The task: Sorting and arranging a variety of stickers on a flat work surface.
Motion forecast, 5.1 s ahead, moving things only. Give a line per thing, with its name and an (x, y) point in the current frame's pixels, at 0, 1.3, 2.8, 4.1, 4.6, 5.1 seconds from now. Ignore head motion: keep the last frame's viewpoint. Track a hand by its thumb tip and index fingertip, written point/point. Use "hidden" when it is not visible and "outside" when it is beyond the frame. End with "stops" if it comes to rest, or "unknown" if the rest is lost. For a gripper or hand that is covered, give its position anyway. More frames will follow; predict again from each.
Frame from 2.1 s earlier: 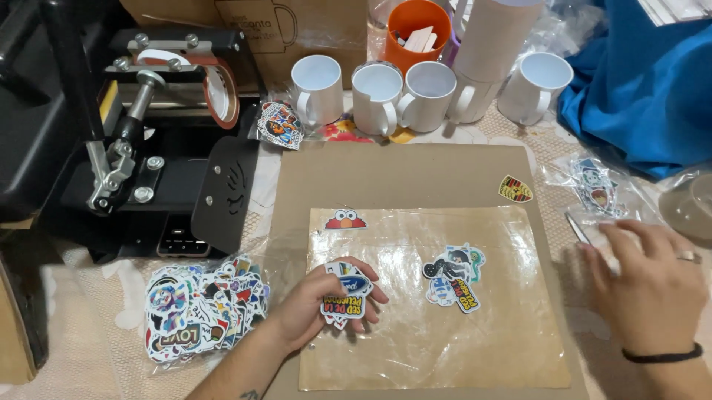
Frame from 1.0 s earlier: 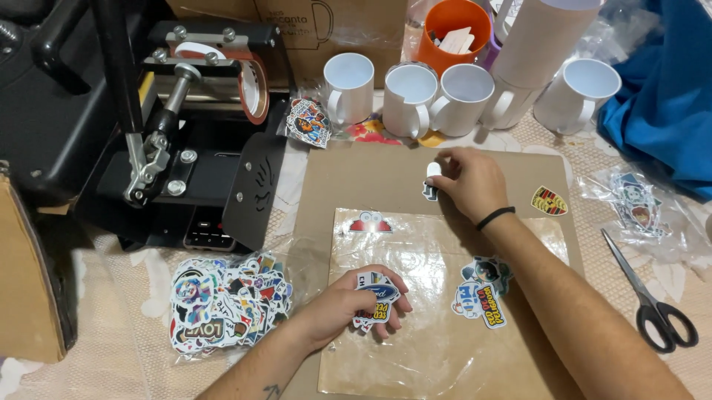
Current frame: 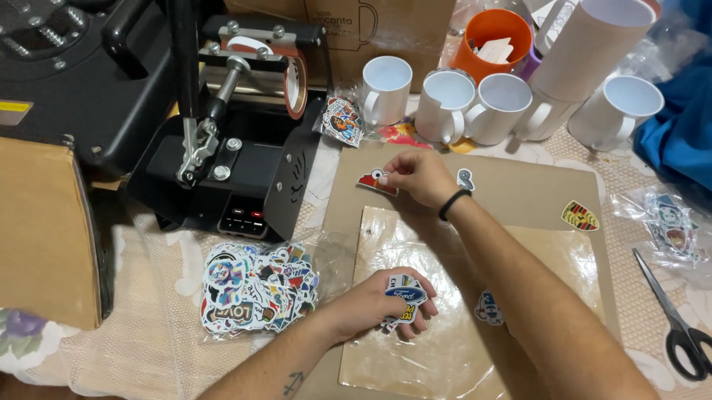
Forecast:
red Elmo sticker: (377, 182) (398, 180) stops
blue Ford sticker: (407, 294) (422, 282) (593, 214) stops
yellow and red lettering sticker: (403, 313) (420, 303) (428, 295) (521, 189) stops
Nada Puede Malir Sal sticker: hidden hidden (434, 280) (426, 286) (418, 273) (431, 280)
Chevrolet sticker: hidden (386, 280) (390, 274) (388, 272) (386, 262) (385, 271)
left hand: (410, 312)/(429, 300) (419, 293)/(424, 277) (420, 291)/(421, 278) (420, 280)/(419, 274) (400, 271)/(413, 260) (416, 277)/(415, 268)
right hand: (379, 180)/(384, 178) (435, 280)/(434, 291) (449, 302)/(450, 283) (530, 186)/(535, 186) (457, 210)/(448, 198) (441, 288)/(429, 271)

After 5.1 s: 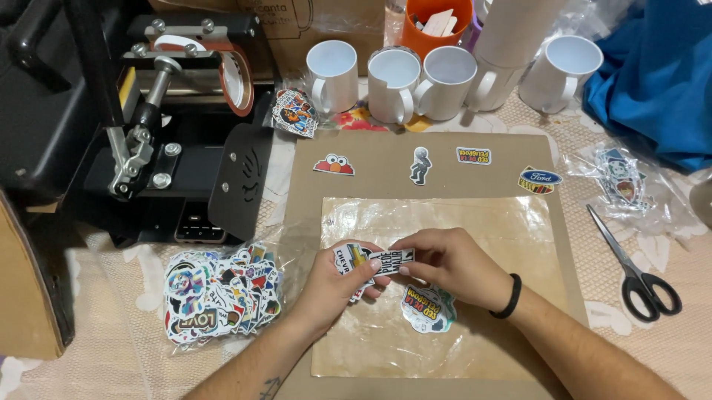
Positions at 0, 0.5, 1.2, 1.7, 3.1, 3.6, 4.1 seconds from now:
Nada Puede Malir Sal sticker: (393, 262) (429, 205) (424, 206) (346, 169) stops
Chevrolet sticker: (347, 259) (344, 249) (351, 255) (350, 261) (355, 341) (518, 209) (542, 180)
red Honda sticker: hidden hidden hidden hidden (352, 267) (355, 268) (371, 273)
left hand: (378, 261)/(378, 253) (364, 246)/(371, 242) (358, 244)/(368, 242) (336, 238)/(371, 243) (348, 236)/(367, 238) (351, 244)/(368, 238) (375, 264)/(382, 242)
right hand: (403, 268)/(391, 254) (441, 213)/(430, 207) (434, 217)/(430, 211) (355, 176)/(361, 163) (374, 362)/(372, 323) (528, 218)/(533, 192) (411, 262)/(414, 236)

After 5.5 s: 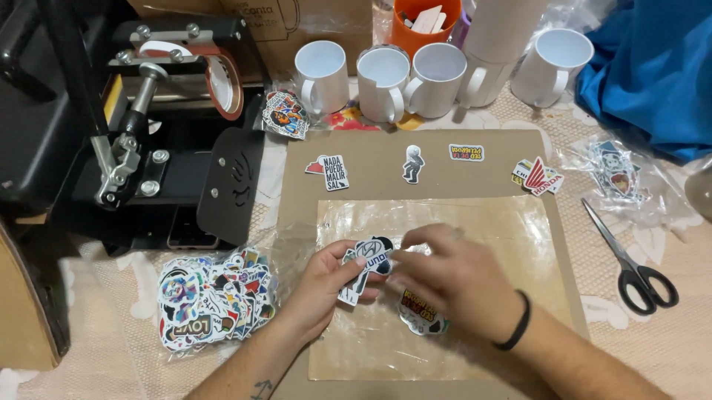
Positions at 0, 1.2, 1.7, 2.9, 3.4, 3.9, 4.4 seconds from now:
Hyundai sticker: (374, 254) (508, 159) (545, 172) stops
Powerpuff girl sticker: hidden (380, 260) (382, 260) (338, 170) stops
brown and green figure sticker: hidden (355, 268) (352, 267) (369, 255) (385, 245) (379, 242) (376, 252)
right hand: (398, 276)/(394, 257) (514, 170)/(515, 152) (457, 217)/(454, 202) (372, 247)/(380, 243) (400, 239)/(396, 227) (389, 247)/(380, 228) (391, 252)/(383, 244)

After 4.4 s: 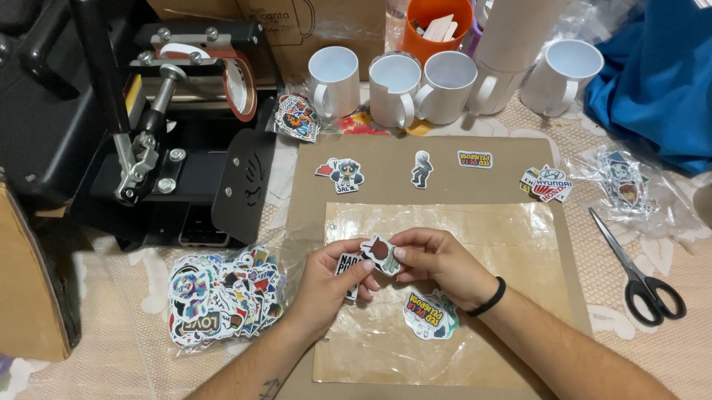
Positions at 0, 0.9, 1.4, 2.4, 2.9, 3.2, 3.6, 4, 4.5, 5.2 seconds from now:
brown and green figure sticker: (382, 254) (405, 256) (403, 250) (467, 199) (469, 219) (462, 218) (420, 164) (412, 175) (383, 179) (433, 208)
colour-bar TV sticker: hidden (374, 257) (385, 261) (412, 171) (412, 171) (412, 171) (412, 171) (412, 171) (390, 154) (392, 155)
Nada Puede Malir Sal sticker: (348, 270) (342, 267) (347, 267) (348, 269) (364, 283) (365, 278) (368, 282) (365, 281) (365, 282) (380, 272)
left hand: (372, 263)/(372, 243) (364, 255)/(362, 247) (370, 256)/(369, 248) (367, 261)/(374, 250) (378, 287)/(392, 270) (367, 292)/(389, 260) (386, 289)/(394, 267) (385, 288)/(393, 267) (384, 287)/(392, 266) (388, 277)/(387, 238)
right hand: (396, 255)/(388, 247) (408, 248)/(410, 238) (394, 249)/(398, 235) (469, 189)/(473, 186) (467, 210)/(474, 205) (459, 210)/(466, 204) (430, 162)/(430, 157) (428, 177)/(432, 177) (399, 175)/(399, 176) (387, 273)/(391, 259)

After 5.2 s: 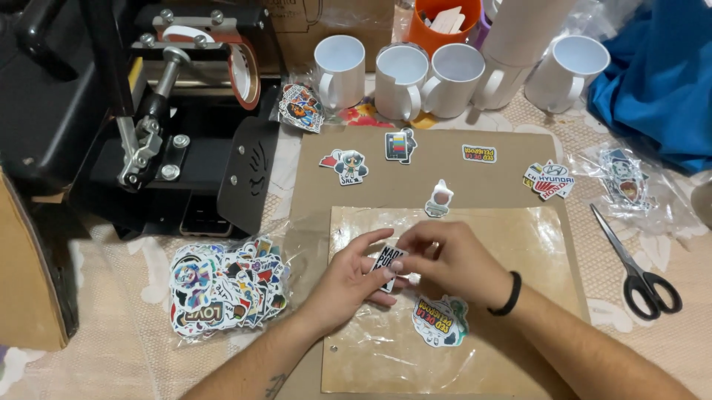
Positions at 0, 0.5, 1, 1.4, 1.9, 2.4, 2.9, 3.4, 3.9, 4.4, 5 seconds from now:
Nada Puede Malir Sal sticker: (388, 264) (407, 198) (354, 173) stops
yellow and red lettering sticker: (434, 317) (434, 317) (434, 317) (438, 320) (436, 316) (415, 270) (447, 245) (486, 153) stops
blue and white lettering sticker: hidden hidden hidden hidden hidden hidden (408, 272) (399, 266) (397, 256) (454, 181) (438, 193)
green dinosaur sticker: (458, 316) (458, 316) (458, 316) (444, 310) (427, 303) (411, 297) (408, 301) (404, 297) (407, 289) stops
left hand: (395, 270)/(393, 231) (387, 273)/(393, 249) (395, 277)/(397, 253) (425, 338)/(413, 297) (425, 331)/(426, 283) (404, 281)/(412, 270) (405, 281)/(407, 270) (399, 277)/(400, 270) (400, 270)/(401, 265) (397, 271)/(394, 270) (399, 271)/(399, 257)
right hand: (394, 265)/(398, 252) (416, 194)/(425, 185) (359, 166)/(371, 153) (444, 333)/(458, 275) (434, 342)/(430, 299) (409, 288)/(419, 264) (442, 256)/(437, 246) (482, 155)/(492, 142) (404, 264)/(409, 253) (464, 185)/(468, 168) (402, 254)/(401, 245)

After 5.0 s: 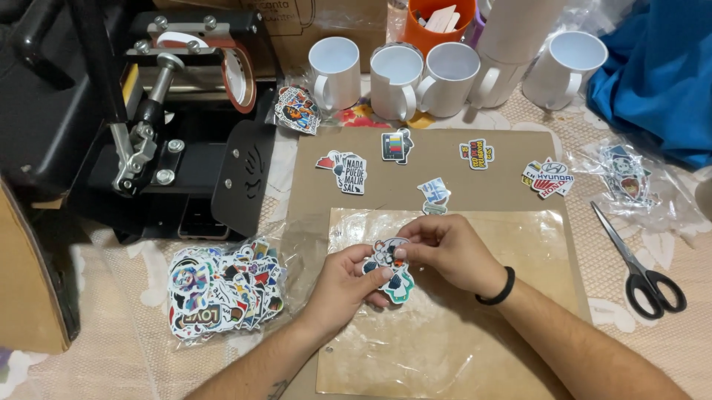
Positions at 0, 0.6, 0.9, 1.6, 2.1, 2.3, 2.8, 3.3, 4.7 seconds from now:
white cartoon sticker: (388, 253) (419, 159) (394, 146) stops
Powerpuff girl sticker: hidden (381, 270) (379, 263) (382, 250) (378, 240) (385, 245) (379, 244) (367, 180) (359, 179)
green dinosaur sticker: (399, 288) (397, 290) (395, 284) (390, 264) (413, 222) (407, 222) (412, 222) (451, 184) (431, 194)
left hand: (393, 270)/(395, 256) (391, 273)/(388, 258) (379, 257)/(381, 252) (377, 254)/(370, 259) (370, 244)/(359, 240) (375, 250)/(364, 241) (368, 253)/(364, 241) (358, 190)/(364, 164) (397, 227)/(400, 215)
right hand: (397, 253)/(396, 245) (434, 163)/(430, 161) (400, 137)/(412, 143) (389, 267)/(390, 250) (410, 231)/(415, 225) (404, 245)/(393, 234) (409, 232)/(403, 240) (440, 188)/(448, 188) (446, 192)/(436, 191)

